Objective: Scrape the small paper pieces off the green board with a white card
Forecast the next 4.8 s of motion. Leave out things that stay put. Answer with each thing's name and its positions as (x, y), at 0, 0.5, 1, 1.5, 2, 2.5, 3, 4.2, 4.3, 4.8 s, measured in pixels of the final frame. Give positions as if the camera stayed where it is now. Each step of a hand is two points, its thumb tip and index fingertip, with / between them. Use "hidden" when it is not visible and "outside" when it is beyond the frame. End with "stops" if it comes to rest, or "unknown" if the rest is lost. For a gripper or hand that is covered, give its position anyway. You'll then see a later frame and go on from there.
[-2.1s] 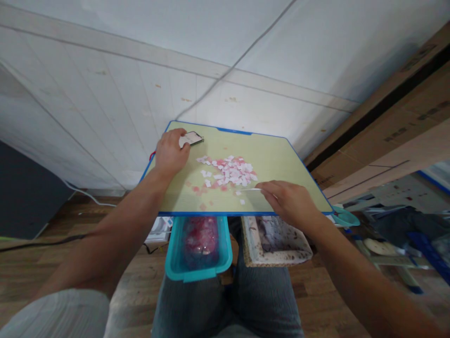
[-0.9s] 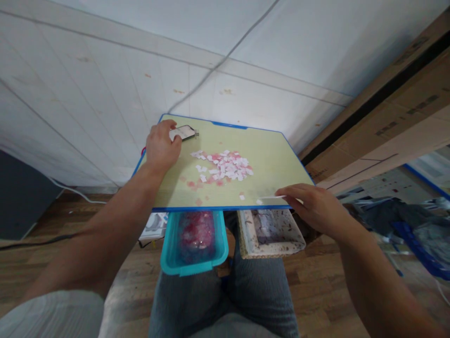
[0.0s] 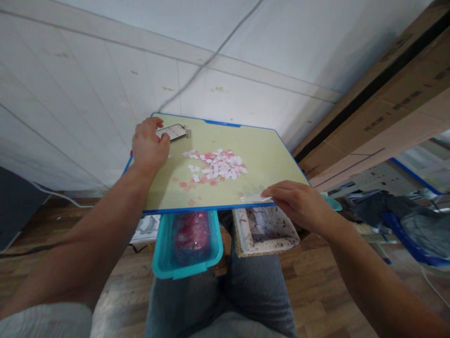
white card: (257, 198) (273, 198) (214, 170) (216, 162) (224, 165) (211, 172) (190, 187) (211, 185) (211, 186) (215, 193)
pile of pink and white paper pieces: (220, 165) (220, 165) (212, 161) (206, 166) (211, 163) (211, 160) (218, 162) stops
left hand: (170, 137)/(165, 121) (156, 133)/(154, 118) (146, 130)/(142, 116) stops
right hand: (277, 197)/(263, 197) (290, 200)/(280, 196) (229, 174)/(221, 172) (225, 162)/(221, 158) (232, 165)/(231, 162) (220, 175)/(220, 174) (197, 187)/(199, 189) (221, 185)/(219, 180) (222, 187)/(217, 182) (229, 192)/(221, 187)

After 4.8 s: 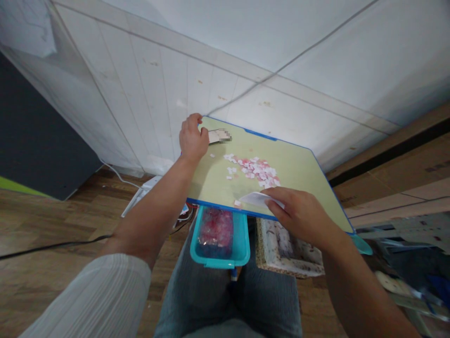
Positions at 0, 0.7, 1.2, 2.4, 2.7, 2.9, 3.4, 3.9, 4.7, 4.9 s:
white card: (256, 198) (270, 195) (279, 196) (290, 177) (283, 173) (291, 189) (311, 201) (310, 196) (316, 215) (307, 214)
right hand: (271, 200)/(261, 194) (286, 198)/(276, 192) (290, 190)/(284, 191) (301, 179)/(295, 174) (296, 174)/(289, 170) (305, 191)/(295, 187) (325, 206)/(314, 202) (325, 201)/(314, 195) (331, 223)/(320, 215) (329, 222)/(317, 216)

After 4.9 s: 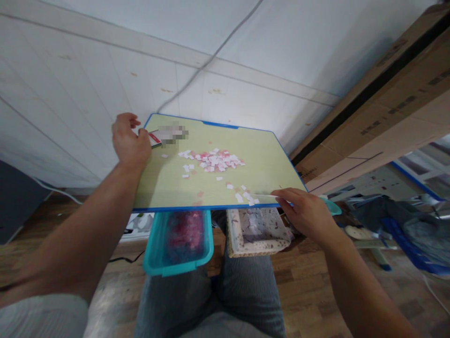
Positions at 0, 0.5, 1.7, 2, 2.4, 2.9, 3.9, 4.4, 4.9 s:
white card: (264, 196) (268, 201) (258, 200) (259, 201) (269, 208) (251, 182) (242, 187) (255, 182) (254, 176)
left hand: (144, 133)/(135, 118) (143, 133)/(135, 118) (143, 133)/(136, 118) (142, 134)/(135, 118) (135, 153)/(129, 136) (139, 212)/(142, 196) (138, 212)/(139, 198) stops
right hand: (283, 199)/(274, 196) (284, 204)/(274, 201) (281, 206)/(269, 203) (281, 208)/(270, 205) (289, 211)/(278, 206) (265, 183)/(258, 178) (259, 188)/(253, 181) (270, 183)/(264, 176) (267, 180)/(263, 173)

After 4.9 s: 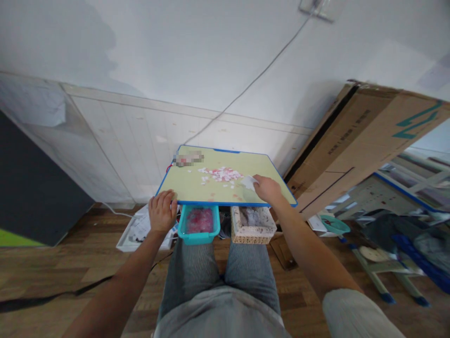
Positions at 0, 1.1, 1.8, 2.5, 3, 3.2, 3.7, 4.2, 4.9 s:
white card: (248, 182) (242, 199) (224, 194) (215, 205) (262, 191) (248, 189) (224, 194) (217, 201) (226, 192)
left hand: (176, 202)/(176, 193) (176, 202)/(176, 194) (176, 202)/(176, 194) (176, 202)/(176, 194) (176, 181)/(171, 177) (179, 174)/(170, 170) stops
right hand: (256, 183)/(255, 180) (246, 192)/(247, 195) (227, 188)/(226, 190) (220, 198)/(218, 199) (264, 190)/(265, 185) (251, 187)/(250, 183) (229, 192)/(228, 187) (222, 197)/(216, 189) unknown

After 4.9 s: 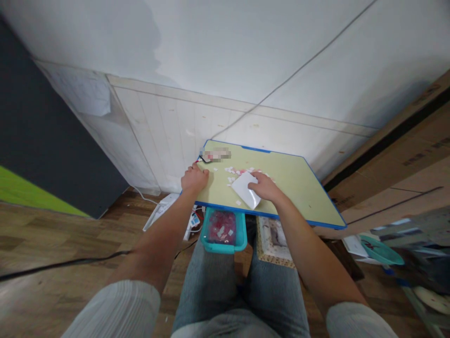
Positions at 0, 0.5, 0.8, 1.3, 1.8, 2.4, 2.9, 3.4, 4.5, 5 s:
white card: (256, 199) (262, 193) (249, 187) (294, 209) (310, 207) (257, 203) (293, 195) (282, 212) (304, 202) (276, 179)
pile of pink and white paper pieces: (238, 173) (238, 173) (238, 173) (238, 173) (238, 173) (238, 173) (238, 173) (238, 173) (238, 173) (255, 176)

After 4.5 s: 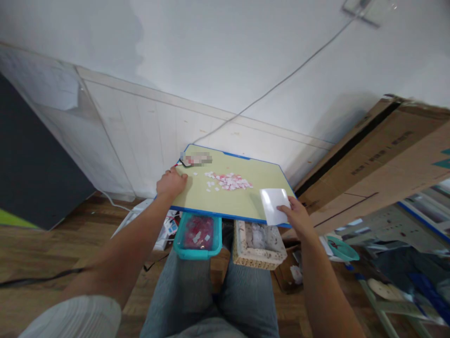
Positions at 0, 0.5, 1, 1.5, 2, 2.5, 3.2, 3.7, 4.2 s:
white card: (276, 206) (253, 184) (237, 180) (265, 178) (260, 190) (248, 212) (255, 203) (264, 200) (265, 201)
pile of pink and white paper pieces: (231, 181) (229, 182) (219, 182) (218, 183) (222, 186) stops
left hand: (185, 175)/(176, 171) (185, 175)/(176, 171) (185, 175)/(176, 171) (185, 175)/(175, 172) (185, 175)/(180, 166) (184, 172)/(182, 164) (184, 161)/(182, 154) (204, 229)/(205, 230) (201, 236)/(198, 239)
right hand: (279, 208)/(277, 199) (255, 186)/(257, 186) (243, 182)/(239, 182) (268, 180)/(266, 176) (268, 189)/(265, 185) (257, 207)/(251, 204) (261, 199)/(259, 194) (271, 198)/(275, 197) (265, 211)/(264, 207)

